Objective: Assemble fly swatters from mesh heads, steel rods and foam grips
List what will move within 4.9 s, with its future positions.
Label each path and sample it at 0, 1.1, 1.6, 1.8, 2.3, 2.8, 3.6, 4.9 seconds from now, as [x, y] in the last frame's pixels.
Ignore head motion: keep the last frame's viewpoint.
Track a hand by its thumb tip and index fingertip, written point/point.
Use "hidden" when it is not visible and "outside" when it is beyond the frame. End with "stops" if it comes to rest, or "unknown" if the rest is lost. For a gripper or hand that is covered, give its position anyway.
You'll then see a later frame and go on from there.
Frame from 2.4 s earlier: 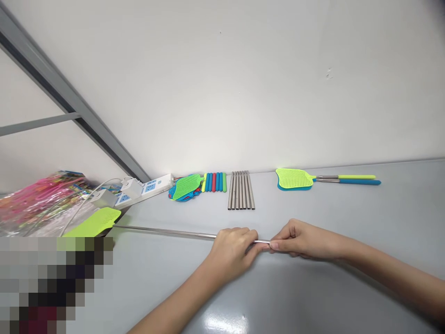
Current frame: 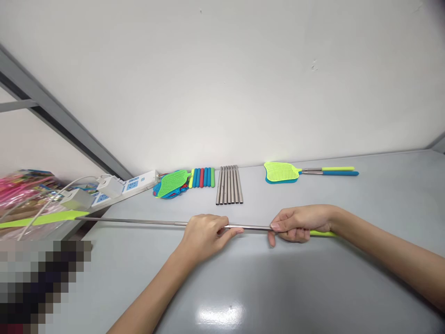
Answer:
lime green fly swatter with extended steel rod: [177, 224] [184, 237] [182, 231] [181, 230] [180, 230] [183, 226] [213, 239] [261, 245]
left hand: [239, 229]/[219, 237] [255, 237]/[246, 240] [256, 241]/[241, 239] [253, 238]/[238, 238] [249, 234]/[235, 235] [242, 228]/[226, 233] [269, 256]/[256, 255] [263, 247]/[251, 248]
right hand: [273, 230]/[274, 247] [271, 236]/[277, 249] [270, 237]/[276, 255] [270, 237]/[274, 255] [285, 237]/[289, 253] [296, 230]/[297, 243] [272, 261]/[272, 271] [278, 259]/[276, 263]

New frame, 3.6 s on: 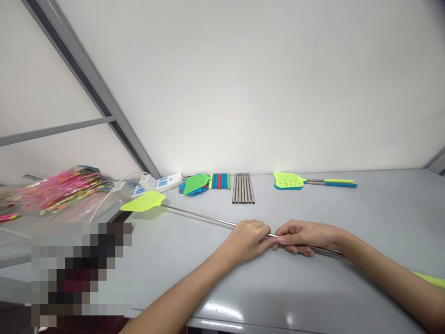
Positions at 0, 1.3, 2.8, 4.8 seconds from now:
lime green fly swatter with extended steel rod: [233, 225] [271, 232] [278, 228] [279, 227]
left hand: [277, 240]/[266, 241] [272, 233]/[262, 236] [257, 225]/[249, 235] unknown
right hand: [279, 241]/[279, 252] [284, 241]/[282, 248] [284, 231]/[294, 242] [284, 226]/[291, 242]

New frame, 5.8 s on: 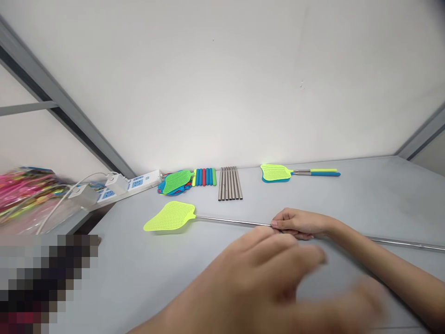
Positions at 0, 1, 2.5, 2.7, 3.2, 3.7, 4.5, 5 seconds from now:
lime green fly swatter with extended steel rod: [267, 225] [247, 228] [243, 223] [244, 223] [244, 227] [242, 229] [249, 218] [249, 224]
left hand: [289, 271]/[346, 277] [234, 231]/[232, 237] [225, 224]/[212, 235] [228, 225]/[215, 236] [232, 229]/[219, 239] [236, 231]/[223, 241] [227, 222]/[214, 232] [232, 228]/[217, 237]
right hand: [272, 224]/[281, 239] [252, 227]/[258, 238] [249, 225]/[255, 230] [250, 224]/[256, 233] [250, 227]/[256, 234] [248, 230]/[252, 236] [257, 218]/[263, 225] [256, 223]/[264, 233]

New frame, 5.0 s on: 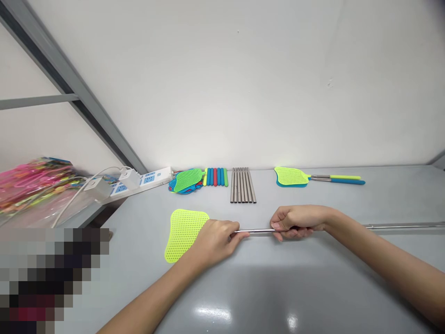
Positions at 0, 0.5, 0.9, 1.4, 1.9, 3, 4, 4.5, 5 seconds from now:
lime green fly swatter with extended steel rod: [266, 231] [262, 237] [257, 237] [257, 230] [257, 233] [256, 233] [257, 239] [256, 239] [261, 233]
left hand: [247, 233]/[231, 242] [250, 238]/[233, 245] [251, 237]/[233, 245] [245, 231]/[229, 240] [244, 233]/[230, 242] [246, 234]/[232, 243] [254, 242]/[240, 250] [254, 241]/[243, 249] [242, 226]/[240, 235]
right hand: [274, 230]/[283, 242] [267, 238]/[274, 247] [262, 239]/[265, 250] [264, 237]/[269, 237] [262, 233]/[272, 244] [260, 241]/[269, 240] [258, 238]/[271, 252] [259, 236]/[269, 252] [271, 244]/[280, 241]

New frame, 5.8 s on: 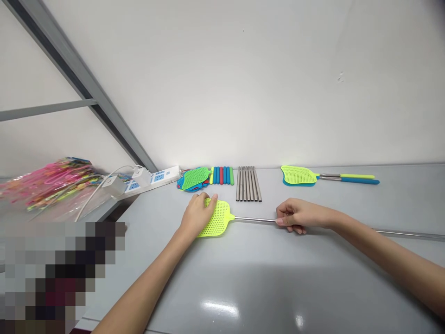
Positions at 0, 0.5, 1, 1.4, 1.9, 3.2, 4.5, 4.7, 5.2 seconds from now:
right hand: [276, 224]/[287, 227] [276, 223]/[285, 233] [275, 227]/[285, 237] [273, 228]/[281, 234] [271, 230]/[284, 232] [273, 228]/[281, 236] [278, 227]/[291, 226] [279, 227]/[292, 226] [279, 230]/[291, 231]

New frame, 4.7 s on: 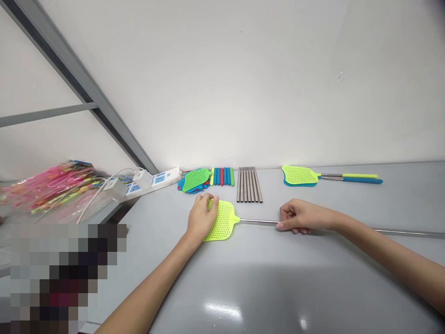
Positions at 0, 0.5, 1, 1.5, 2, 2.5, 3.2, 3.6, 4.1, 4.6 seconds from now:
right hand: [281, 228]/[293, 227] [280, 231]/[293, 232] [277, 228]/[291, 238] [277, 228]/[288, 237] stops

